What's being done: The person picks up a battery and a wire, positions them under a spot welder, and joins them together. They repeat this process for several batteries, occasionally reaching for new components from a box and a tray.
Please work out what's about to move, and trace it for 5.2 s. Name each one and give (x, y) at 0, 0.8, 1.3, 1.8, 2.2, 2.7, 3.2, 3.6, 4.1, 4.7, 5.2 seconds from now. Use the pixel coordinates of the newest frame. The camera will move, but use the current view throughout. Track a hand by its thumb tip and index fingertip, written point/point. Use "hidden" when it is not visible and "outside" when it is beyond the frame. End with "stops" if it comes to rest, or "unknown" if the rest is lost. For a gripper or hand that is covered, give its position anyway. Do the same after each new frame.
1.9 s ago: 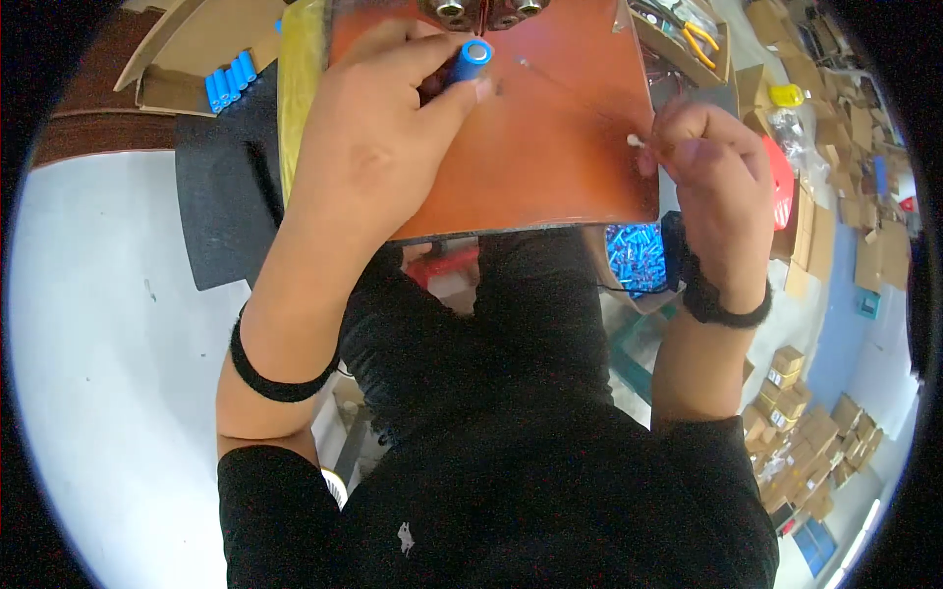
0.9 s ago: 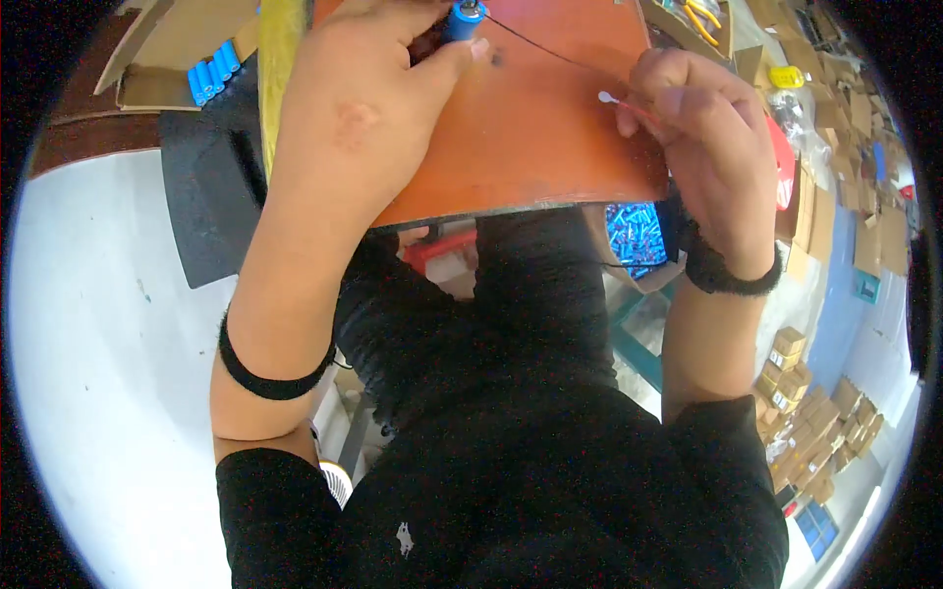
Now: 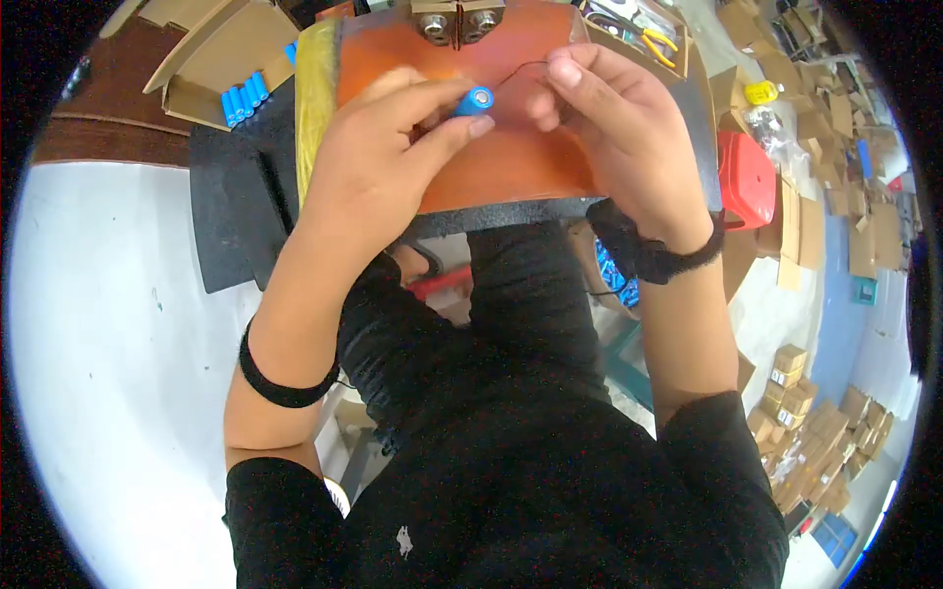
blue cylindrical battery: (473, 103) (459, 64) (452, 63) (467, 80) (481, 78) (541, 79) (516, 95) (703, 220) hidden hidden hidden
red and black wire lead: (528, 65) (497, 61) (489, 59) (503, 57) (521, 53) (564, 51) (563, 73) hidden hidden hidden hidden
blue cylindrical battery: hidden hidden hidden hidden hidden hidden hidden hidden hidden (230, 91) (302, 116)
red and black wire lead: hidden hidden hidden hidden hidden hidden hidden hidden (619, 129) (622, 123) (646, 118)
left hand: (471, 131)/(463, 103) (465, 84)/(449, 61) (458, 84)/(435, 78) (294, 189)/(258, 162) (287, 201)/(251, 170) (275, 220)/(219, 193) (260, 205)/(219, 169) (261, 168)/(226, 141) (283, 76)/(279, 75) (238, 98)/(229, 68) (315, 132)/(304, 85)
right hand: (561, 67)/(539, 78) (528, 57)/(513, 79) (515, 55)/(502, 81) (532, 69)/(521, 81) (546, 68)/(532, 77) (595, 73)/(581, 73) (590, 89)/(579, 97) (751, 208)/(735, 207) (718, 243)/(725, 230) (653, 134)/(654, 126) (682, 124)/(679, 105)

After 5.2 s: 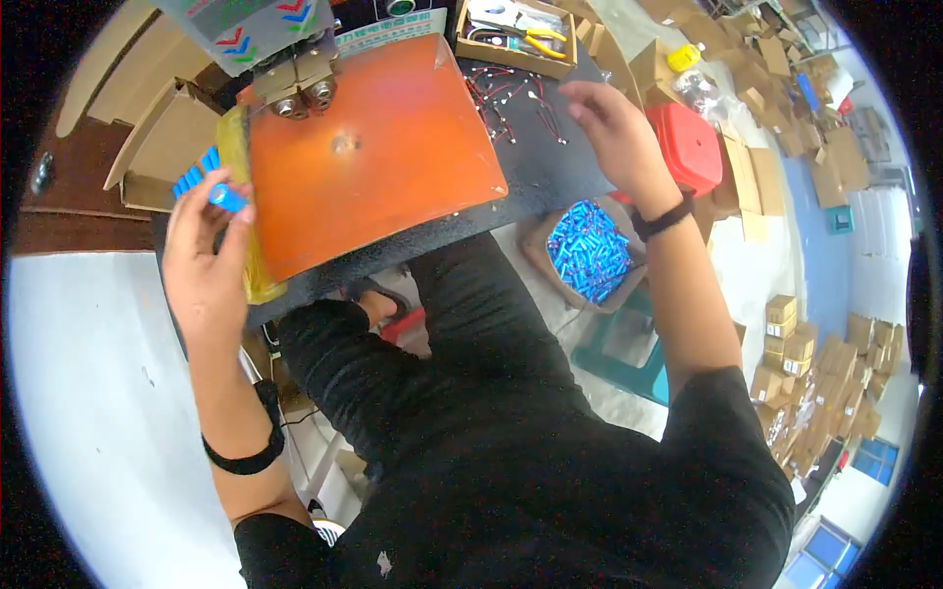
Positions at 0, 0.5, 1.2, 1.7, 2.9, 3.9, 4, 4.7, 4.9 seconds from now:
blue cylindrical battery: (227, 199) (380, 243) (309, 258) (292, 238) (340, 137) (332, 160) (331, 165) (341, 135) (333, 135)
red and black wire lead: (551, 115) (489, 206) (440, 204) (434, 177) (436, 152) (446, 122) (442, 125) (402, 116) (388, 126)
left hand: (240, 210)/(223, 172) (422, 238)/(405, 184) (355, 224)/(364, 218) (334, 194)/(342, 204) (351, 149)/(345, 131) (340, 167)/(324, 142) (340, 175)/(325, 147) (351, 153)/(346, 137) (345, 151)/(335, 137)
right hand: (574, 110)/(568, 93) (539, 206)/(537, 191) (522, 206)/(521, 198) (537, 175)/(529, 171) (485, 144)/(482, 145) (473, 132)/(469, 125) (471, 130)/(468, 122) (397, 105)/(396, 114) (382, 114)/(384, 123)

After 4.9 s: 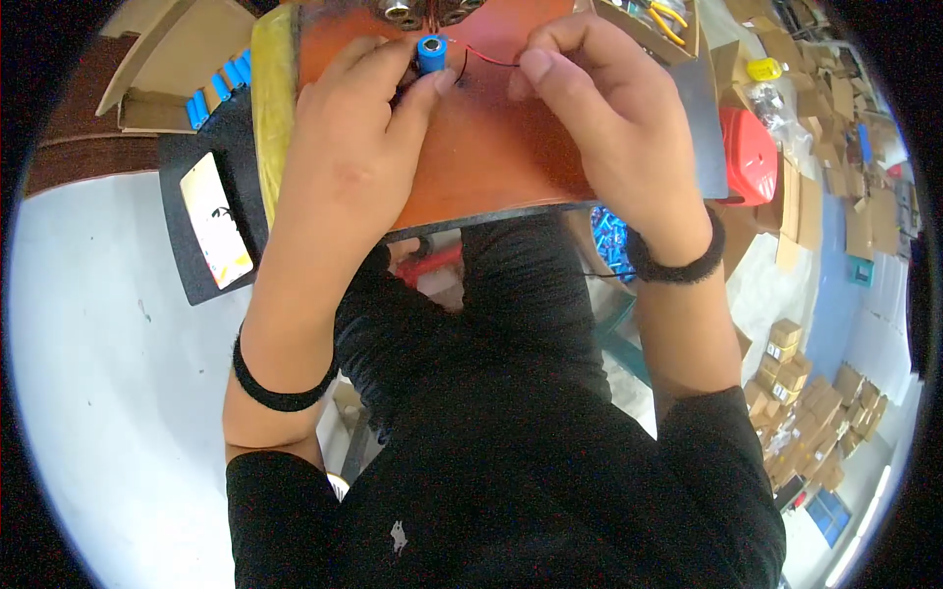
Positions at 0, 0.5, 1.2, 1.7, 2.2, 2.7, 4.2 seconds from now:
blue cylindrical battery: (430, 54) (434, 46) (443, 50) (717, 218) hidden hidden hidden
blue cylindrical battery: hidden hidden hidden hidden (201, 74) (236, 107) (428, 76)
red and black wire lead: hidden hidden hidden hidden (659, 105) (663, 111) (531, 92)
left hand: (445, 79)/(431, 58) (444, 71)/(442, 35) (456, 84)/(432, 54) (223, 89)/(221, 73) (204, 81)/(190, 57) (251, 124)/(223, 80) (433, 104)/(411, 61)
right hand: (545, 53)/(539, 65) (537, 46)/(551, 57) (540, 58)/(541, 68) (749, 219)/(743, 215) (672, 128)/(680, 124) (674, 129)/(677, 127) (772, 136)/(769, 125)

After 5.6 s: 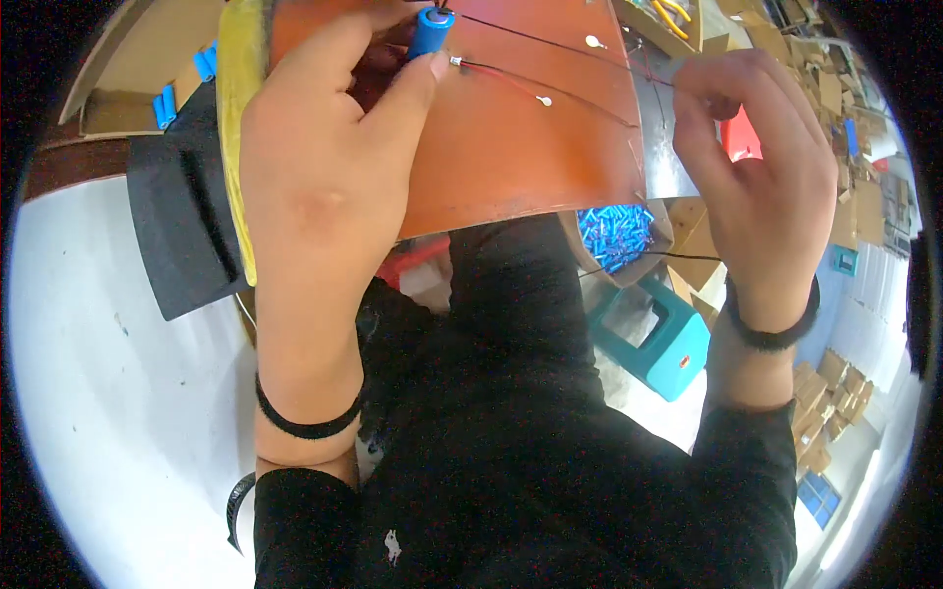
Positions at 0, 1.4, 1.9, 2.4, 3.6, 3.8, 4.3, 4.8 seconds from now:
blue cylindrical battery: (429, 34) (424, 32) (421, 36) (425, 40) (428, 47) (432, 30) (409, 69) (738, 237)
red and black wire lead: (582, 52) (580, 49) (600, 57) (583, 59) (507, 47) (514, 24) (467, 69) hidden
left hand: (436, 62)/(391, 25) (426, 64)/(388, 27) (430, 66)/(387, 34) (434, 70)/(403, 33) (438, 77)/(413, 54) (437, 60)/(421, 32) (428, 91)/(409, 59) (459, 133)/(452, 90)
right hand: (691, 106)/(696, 87) (691, 98)/(696, 83) (689, 105)/(700, 95) (685, 95)/(692, 74) (563, 63)/(568, 42) (542, 35)/(552, 9) (506, 81)/(512, 71) (771, 236)/(771, 222)

